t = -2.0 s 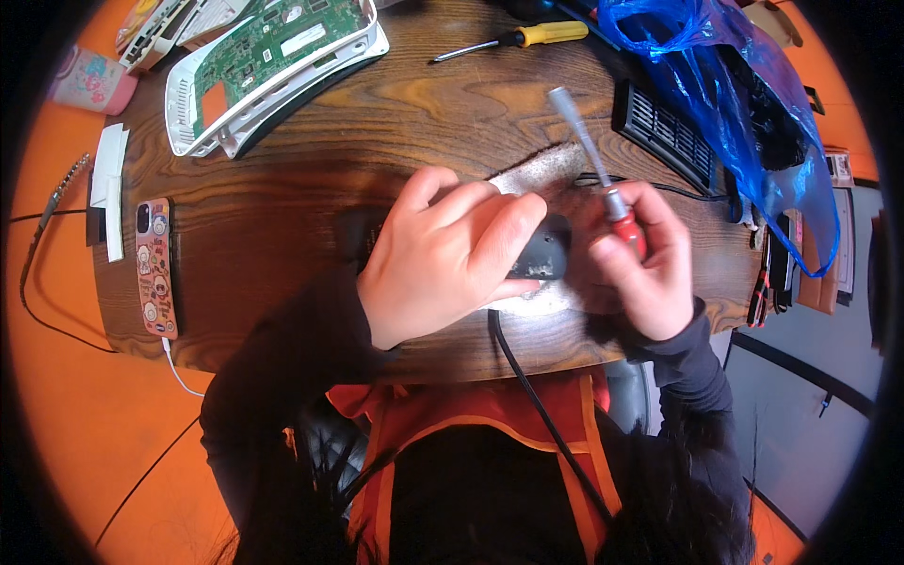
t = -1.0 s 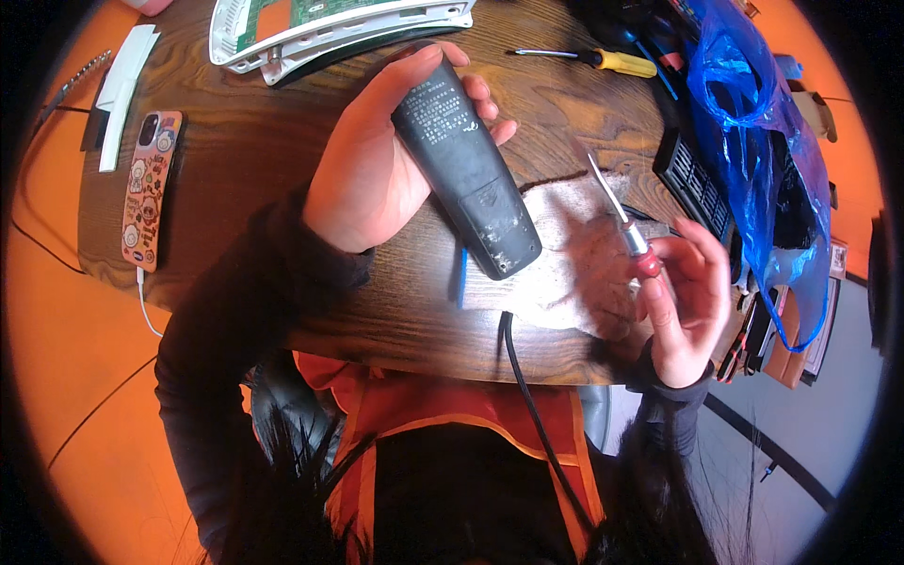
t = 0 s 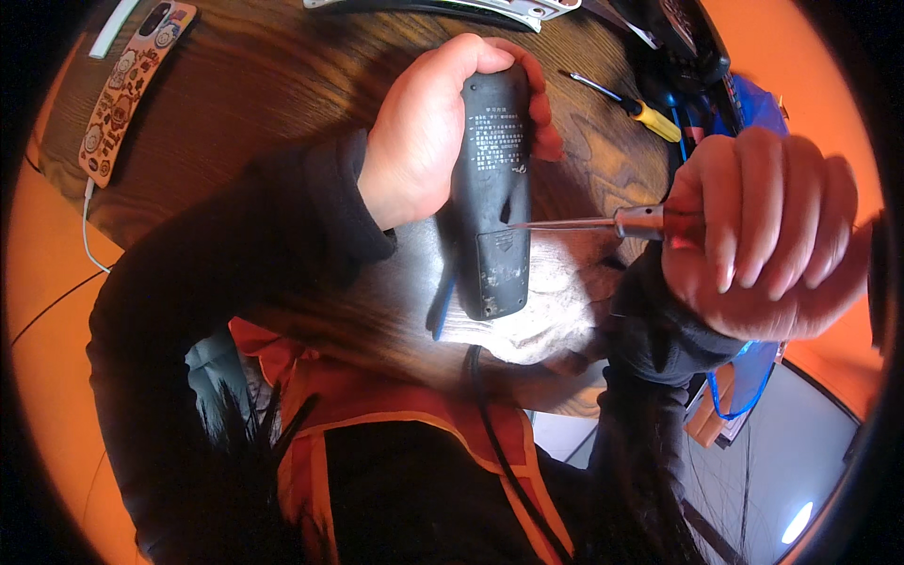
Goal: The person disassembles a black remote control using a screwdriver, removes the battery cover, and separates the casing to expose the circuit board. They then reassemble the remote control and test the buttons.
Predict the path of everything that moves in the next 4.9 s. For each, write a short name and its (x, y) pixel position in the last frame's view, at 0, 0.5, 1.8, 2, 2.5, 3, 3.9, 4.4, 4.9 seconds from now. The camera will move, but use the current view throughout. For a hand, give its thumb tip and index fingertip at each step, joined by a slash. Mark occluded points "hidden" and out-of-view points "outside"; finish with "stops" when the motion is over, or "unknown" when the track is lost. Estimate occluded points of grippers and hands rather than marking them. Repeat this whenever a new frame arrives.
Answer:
black remote control: (494, 191) (493, 193) (491, 192) (489, 191) (487, 186) (492, 187) (449, 134) (455, 177) (505, 151)
red-handled flathead screwdriver: (638, 222) (616, 270) (630, 272) (622, 282) (603, 269) (603, 256) (642, 257) hidden hidden
black battery cover: (503, 268) (505, 268) (502, 270) (501, 270) (502, 254) (504, 244) (471, 208) (569, 180) (576, 179)
left hand: (493, 50)/(537, 81) (493, 51)/(529, 83) (495, 49)/(532, 86) (493, 48)/(529, 83) (491, 44)/(517, 71) (492, 44)/(515, 72) outside (470, 13)/(497, 33) (513, 17)/(572, 72)

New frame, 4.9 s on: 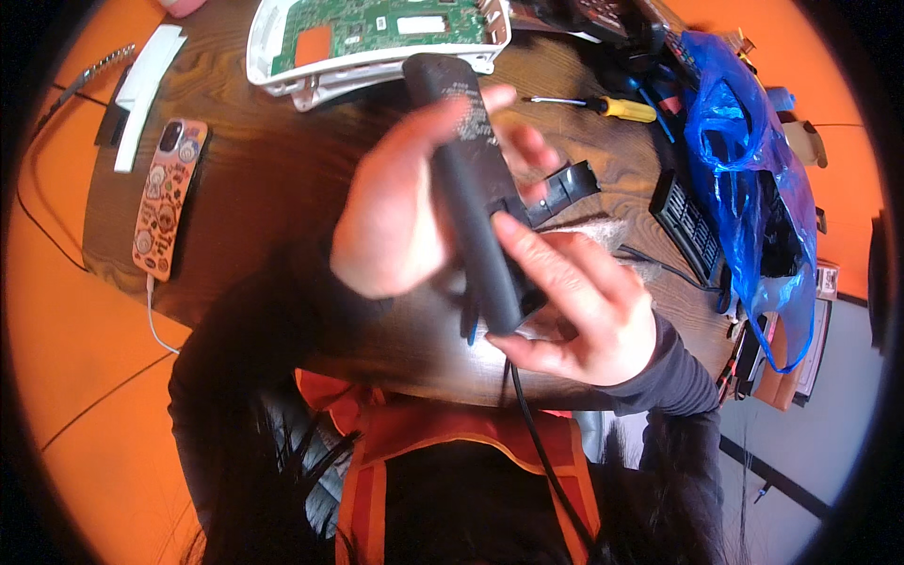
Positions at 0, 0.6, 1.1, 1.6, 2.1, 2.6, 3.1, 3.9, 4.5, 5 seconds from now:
black remote control: (470, 191) (556, 228) (511, 221) (554, 231) (552, 256) (547, 287) (510, 261) (522, 282) (519, 284) (513, 285)
red-handled flathead screwdriver: hidden (675, 301) (657, 267) (681, 293) (702, 318) (719, 340) (663, 319) (626, 350) (611, 343) (594, 338)
left hand: (435, 86)/(510, 102) (547, 276)/(567, 214) (474, 134)/(560, 157) (536, 228)/(560, 175) (513, 350)/(556, 274) (518, 369)/(567, 239) (493, 306)/(528, 221) (511, 317)/(550, 246) (506, 319)/(546, 249) (503, 313)/(546, 257)
right hand: (504, 339)/(499, 229) (778, 342)/(736, 273) (672, 267)/(702, 213) (624, 313)/(640, 289) (627, 304)/(642, 293) (806, 345)/(779, 292) (706, 351)/(702, 308) (633, 368)/(641, 338) (615, 366)/(625, 334) (599, 350)/(612, 325)

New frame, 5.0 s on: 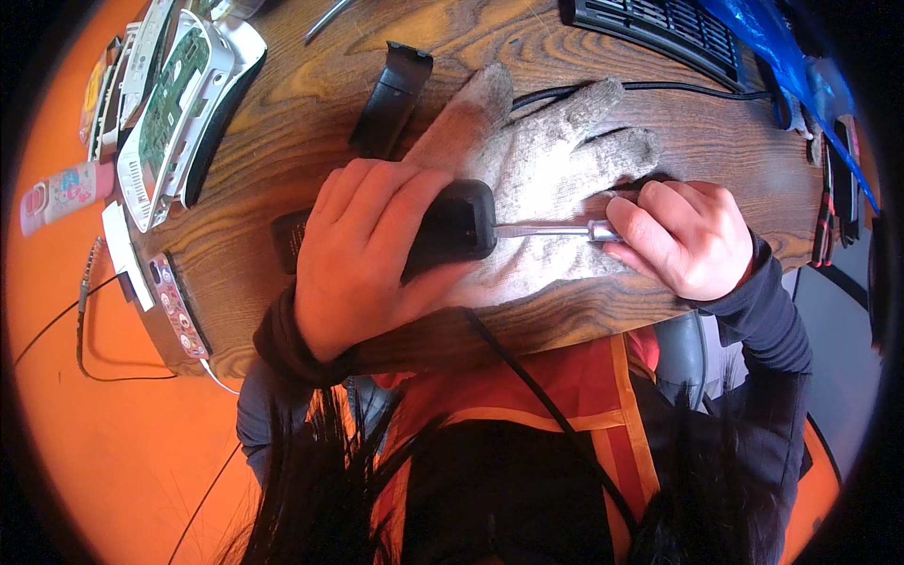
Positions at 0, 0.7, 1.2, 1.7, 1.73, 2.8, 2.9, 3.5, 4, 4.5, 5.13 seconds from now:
black remote control: (431, 226) (433, 232) (420, 239) (437, 250) (436, 250) (458, 249) (459, 249) (434, 254) (415, 245) (420, 239) (432, 233)
red-handled flathead screwdriver: (602, 232) (602, 250) (760, 219) (641, 221) (637, 222) (618, 219) (618, 218) (657, 225) (650, 243) (615, 230) (600, 247)
left hand: (451, 255)/(445, 174) (453, 256)/(441, 176) (455, 268)/(439, 185) (460, 279)/(440, 189) (461, 280)/(440, 189) (457, 280)/(451, 193) (456, 280)/(450, 193) (458, 281)/(431, 185) (451, 278)/(418, 178) (448, 271)/(428, 184) (453, 256)/(429, 178)
right hand: (620, 245)/(618, 206) (624, 271)/(624, 256) (732, 278)/(725, 215) (666, 241)/(646, 214) (663, 240)/(643, 213) (621, 227)/(629, 189) (621, 237)/(630, 198) (651, 239)/(670, 206) (646, 255)/(668, 211) (617, 256)/(625, 208) (613, 260)/(621, 270)

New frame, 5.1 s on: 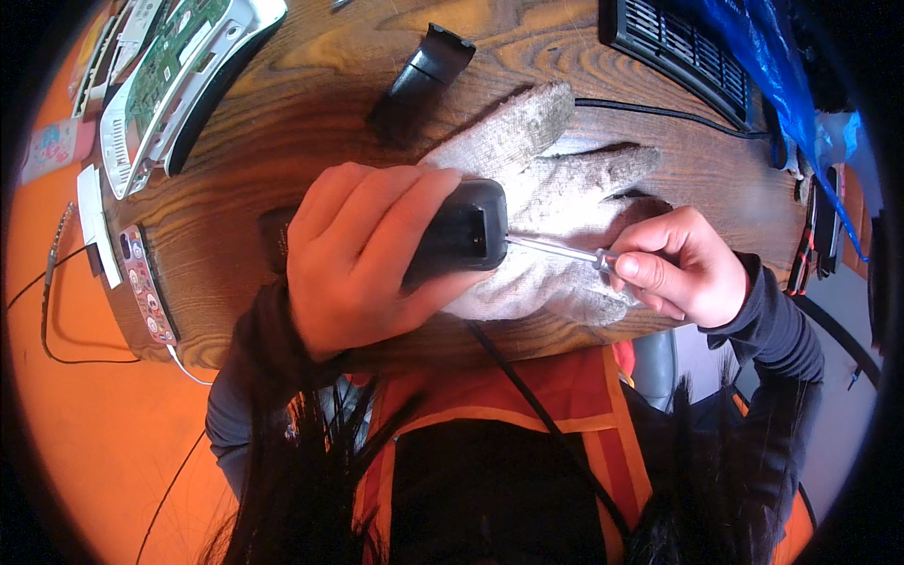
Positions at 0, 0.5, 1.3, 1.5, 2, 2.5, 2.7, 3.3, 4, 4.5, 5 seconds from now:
black remote control: (444, 230) (360, 205) (423, 248) (434, 246) (412, 216) (376, 236) (337, 274) (446, 166) (512, 78) (479, 87) (401, 36)
red-handled flathead screwdriver: (605, 260) (685, 237) (600, 248) (597, 247) (574, 237) (707, 143) (536, 189) (541, 129) (597, 62) (567, 91) (621, 160)
left hand: (458, 255)/(452, 172) (410, 274)/(361, 140) (447, 291)/(432, 190) (454, 291)/(439, 194) (445, 251)/(417, 161) (427, 261)/(338, 167) (429, 302)/(454, 308) (470, 249)/(531, 304) (471, 269)/(490, 156) (402, 237)/(418, 136) (355, 199)/(346, 107)
right hand: (618, 274)/(621, 284) (666, 260)/(693, 208) (624, 248)/(638, 209) (603, 263)/(609, 223) (587, 257)/(596, 261) (712, 161)/(671, 176) (580, 258)/(540, 234) (514, 267)/(527, 199) (518, 153)/(561, 107) (507, 179)/(518, 132) (618, 195)/(605, 117)

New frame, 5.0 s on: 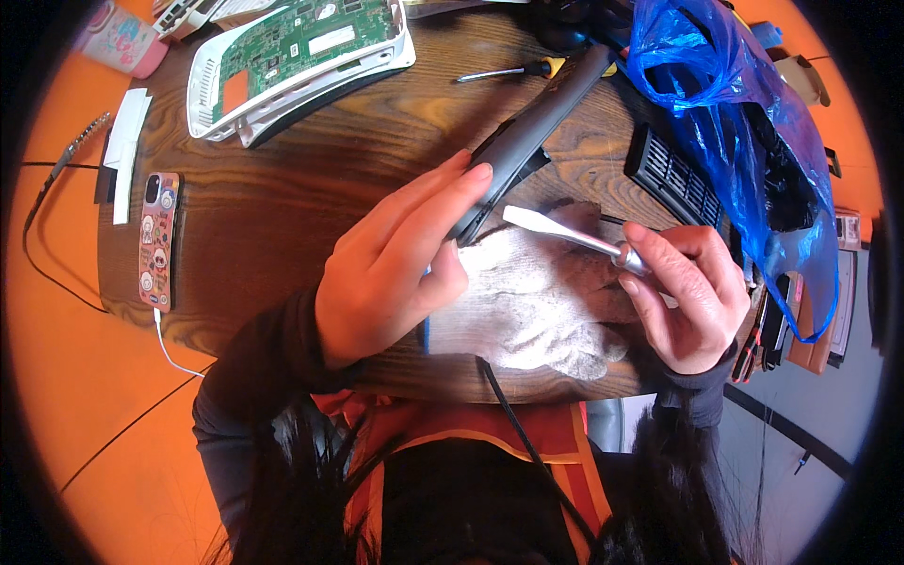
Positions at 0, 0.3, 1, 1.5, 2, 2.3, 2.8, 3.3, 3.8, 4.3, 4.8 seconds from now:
black remote control: (527, 138) (531, 133) (558, 222) (481, 196) (469, 213) (467, 219) (439, 350) (505, 182) (379, 158) (368, 158) (351, 164)
red-handled flathead screwdriver: (630, 257) (603, 253) (736, 191) (635, 299) (615, 326) (600, 336) (605, 270) (678, 250) (600, 262) (571, 264) (565, 261)
left hand: (436, 238)/(482, 172) (440, 237)/(489, 174) (388, 192)/(451, 143) (386, 141)/(417, 88) (380, 158)/(416, 113) (381, 150)/(425, 136) (475, 301)/(505, 273) (497, 241)/(514, 166) (420, 158)/(407, 136) (435, 178)/(388, 128) (443, 200)/(372, 122)
right hand: (620, 280)/(630, 230) (617, 272)/(613, 226) (667, 226)/(704, 190) (546, 304)/(593, 291) (539, 323)/(585, 307) (537, 338)/(576, 312) (540, 332)/(569, 278) (570, 260)/(636, 250) (597, 275)/(589, 239) (600, 288)/(574, 253) (586, 287)/(567, 252)

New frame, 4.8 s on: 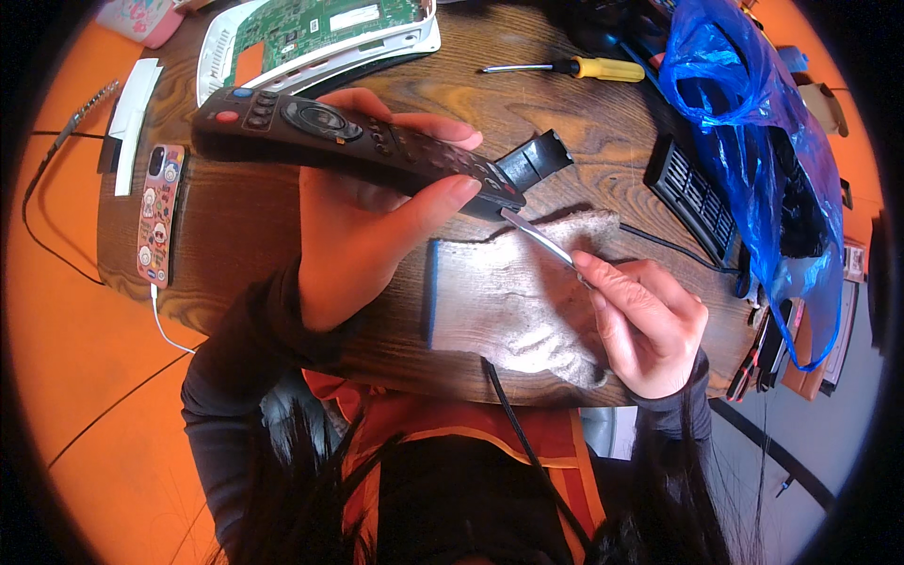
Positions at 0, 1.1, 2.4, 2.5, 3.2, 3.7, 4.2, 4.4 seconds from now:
black remote control: (367, 148) (377, 180) (391, 142) (388, 148) (383, 169) (408, 147) (401, 153) (395, 161)
red-handled flathead screwdriver: (579, 267) (550, 274) (595, 262) (592, 263) (548, 278) (612, 258) (583, 262) (573, 257)
left hand: (461, 194)/(393, 106) (469, 220)/(418, 128) (456, 187)/(410, 110) (465, 207)/(417, 116) (491, 255)/(451, 140) (387, 122)/(403, 108) (439, 170)/(414, 119) (467, 199)/(420, 125)
right hand: (597, 294)/(583, 258) (548, 289)/(534, 252) (597, 279)/(593, 235) (605, 282)/(597, 236) (557, 308)/(542, 277) (609, 276)/(613, 232) (589, 274)/(594, 232) (587, 274)/(587, 235)

